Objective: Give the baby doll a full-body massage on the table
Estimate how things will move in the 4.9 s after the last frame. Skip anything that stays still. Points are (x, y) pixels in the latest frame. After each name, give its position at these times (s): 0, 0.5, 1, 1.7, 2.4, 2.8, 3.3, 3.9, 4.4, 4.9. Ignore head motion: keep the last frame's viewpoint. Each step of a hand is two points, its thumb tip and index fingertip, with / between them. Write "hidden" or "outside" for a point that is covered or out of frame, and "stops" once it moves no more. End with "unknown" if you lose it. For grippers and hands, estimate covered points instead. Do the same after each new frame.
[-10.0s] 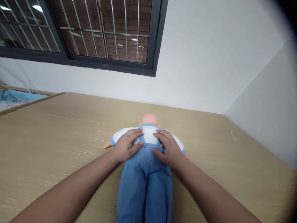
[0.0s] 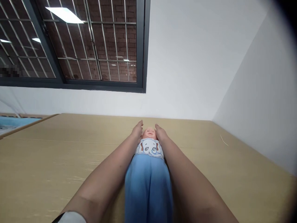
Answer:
baby doll in blue overalls: (149, 166) (147, 176) stops
left hand: (142, 120)/(145, 125) (143, 130)/(146, 133) (143, 135)/(143, 132) (142, 136)/(142, 132) (145, 136)/(143, 132) (141, 137)/(142, 133) (146, 136)/(143, 132) stops

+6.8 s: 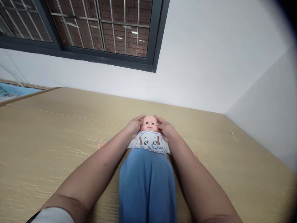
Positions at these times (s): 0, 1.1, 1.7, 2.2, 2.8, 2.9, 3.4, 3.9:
left hand: (146, 121)/(146, 116) (149, 120)/(149, 117) (150, 128)/(149, 120) (149, 128)/(149, 119) (148, 123)/(147, 118) (150, 125)/(147, 118) (150, 127)/(149, 119) (147, 121)/(148, 120)
right hand: (155, 124)/(154, 117) (154, 124)/(156, 116) (150, 128)/(154, 115) (150, 128)/(154, 114) (154, 124)/(155, 116) (151, 126)/(155, 115) (150, 127)/(154, 116) (156, 123)/(155, 116)

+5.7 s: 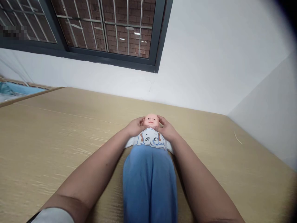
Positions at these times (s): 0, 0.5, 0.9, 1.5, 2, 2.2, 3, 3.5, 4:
left hand: (151, 127)/(151, 120) (149, 124)/(150, 120) (152, 128)/(149, 120) (151, 126)/(151, 120) (152, 127)/(150, 121) (152, 127)/(150, 121) (152, 127)/(149, 121) (151, 127)/(150, 121) (146, 118)/(146, 121)
right hand: (152, 127)/(156, 116) (158, 124)/(157, 117) (152, 128)/(157, 116) (157, 125)/(157, 117) (152, 127)/(157, 116) (152, 127)/(156, 116) (152, 127)/(156, 117) (154, 126)/(156, 116) (158, 120)/(156, 118)

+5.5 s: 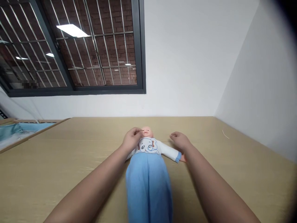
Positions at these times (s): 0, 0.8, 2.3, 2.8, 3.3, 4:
left hand: (143, 133)/(142, 134) (168, 122)/(176, 127) (133, 133)/(147, 132) (125, 128)/(140, 127) (131, 131)/(144, 131) (132, 132)/(144, 131)
right hand: (171, 136)/(171, 136) (170, 130)/(167, 128) unknown

